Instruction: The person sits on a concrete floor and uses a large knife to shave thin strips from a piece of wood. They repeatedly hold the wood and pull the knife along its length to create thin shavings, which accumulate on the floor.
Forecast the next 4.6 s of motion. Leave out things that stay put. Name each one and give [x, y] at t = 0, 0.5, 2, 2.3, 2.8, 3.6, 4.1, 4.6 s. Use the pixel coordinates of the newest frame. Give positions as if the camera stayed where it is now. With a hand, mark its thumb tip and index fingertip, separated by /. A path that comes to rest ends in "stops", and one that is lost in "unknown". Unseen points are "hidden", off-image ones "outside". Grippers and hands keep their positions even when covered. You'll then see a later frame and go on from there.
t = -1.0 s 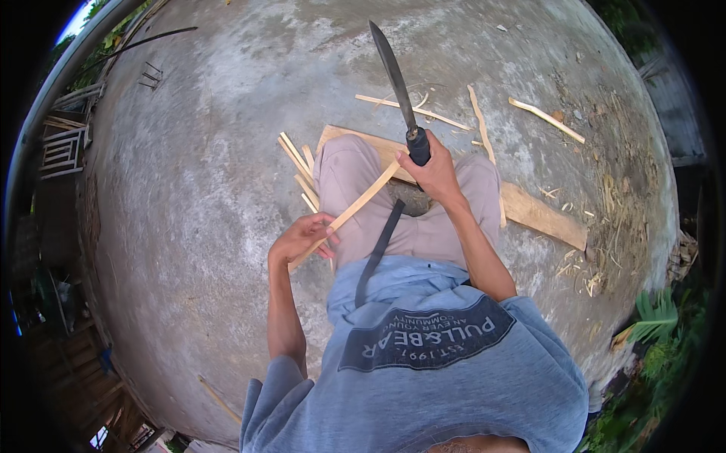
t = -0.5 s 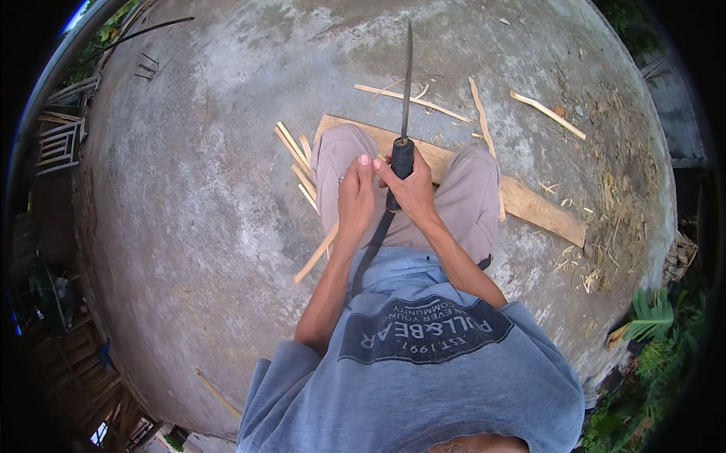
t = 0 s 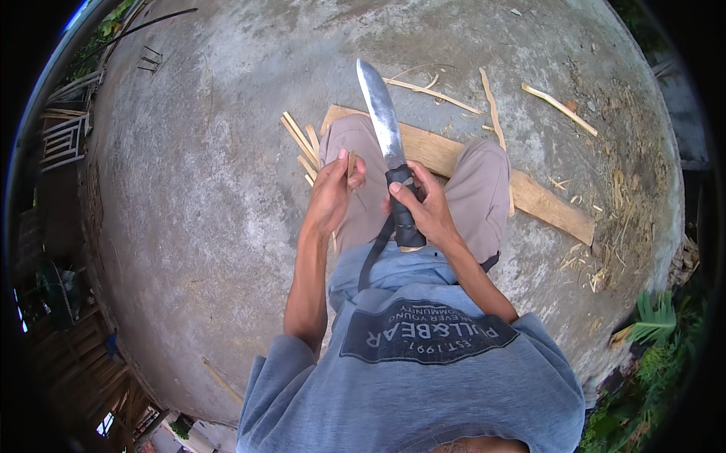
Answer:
large knife with black handle: [390, 149] [394, 170] [432, 137] [442, 138] [503, 164] [477, 174] [463, 169] [455, 165]
long flat wood strip: [346, 187] [341, 199] [320, 158] [328, 175] [437, 76] [431, 94] [416, 112] [404, 92]
bunch of thin wood strips: [304, 147] [304, 147] [304, 147] [304, 147] [304, 147] [275, 193] [280, 177] [254, 209]
left hand: [339, 149]/[359, 172] [366, 161]/[374, 184] [193, 210]/[200, 195] [221, 215]/[231, 197] [334, 200]/[321, 205] [330, 212]/[324, 216] [346, 214]/[334, 216] [311, 219]/[318, 225]
right hand: [393, 185]/[394, 163] [412, 172]/[390, 205] [415, 136]/[403, 138] [425, 143]/[421, 145] [493, 146]/[490, 147] [468, 157]/[462, 158] [448, 162]/[453, 161] [441, 157]/[443, 161]

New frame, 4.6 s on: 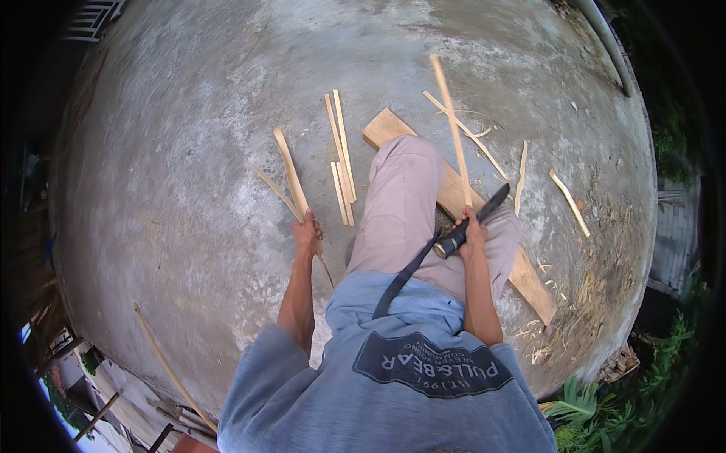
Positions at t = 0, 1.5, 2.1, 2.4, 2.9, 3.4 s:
large knife with black handle: [474, 220] [486, 230] [486, 230] [482, 228] [497, 231] [510, 266]
long flat wood strip: [455, 130] [436, 145] stops
bunch of thin wood strips: [297, 195] [337, 164] [348, 133] [351, 137] [371, 172] [496, 206]
left hand: [310, 210]/[314, 219] [348, 193]/[342, 194] [349, 167]/[334, 169] [350, 171]/[335, 173] [325, 175]/[329, 178] [395, 155]/[404, 161]
right hand: [465, 207]/[465, 212] [484, 218]/[479, 215] [481, 219]/[476, 219] [478, 219]/[472, 220] [495, 227]/[495, 226] [509, 255]/[515, 248]

